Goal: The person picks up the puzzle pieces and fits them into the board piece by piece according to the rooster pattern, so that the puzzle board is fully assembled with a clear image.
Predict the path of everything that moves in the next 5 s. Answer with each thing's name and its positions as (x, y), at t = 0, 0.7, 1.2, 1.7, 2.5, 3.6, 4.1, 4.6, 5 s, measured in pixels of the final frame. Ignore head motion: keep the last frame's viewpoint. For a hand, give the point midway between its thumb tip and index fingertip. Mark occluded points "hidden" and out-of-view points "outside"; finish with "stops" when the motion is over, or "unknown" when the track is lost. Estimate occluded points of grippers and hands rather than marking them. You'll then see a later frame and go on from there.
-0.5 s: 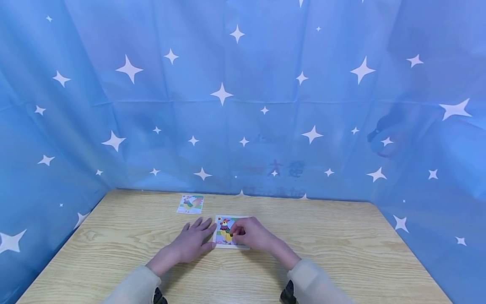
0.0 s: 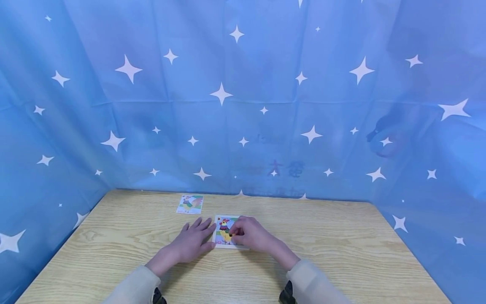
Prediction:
right hand: (236, 238) (235, 238) (235, 239) (237, 238) (283, 246) (317, 270) (316, 273) stops

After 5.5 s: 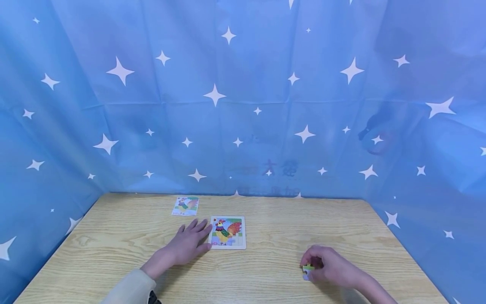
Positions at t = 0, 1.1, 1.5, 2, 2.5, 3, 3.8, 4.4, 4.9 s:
green and lavender puzzle piece: (308, 273) (269, 241) (253, 232) (235, 238) stops
right hand: (310, 272) (272, 236) (256, 228) (240, 234) (239, 237) (238, 238) (242, 239) stops

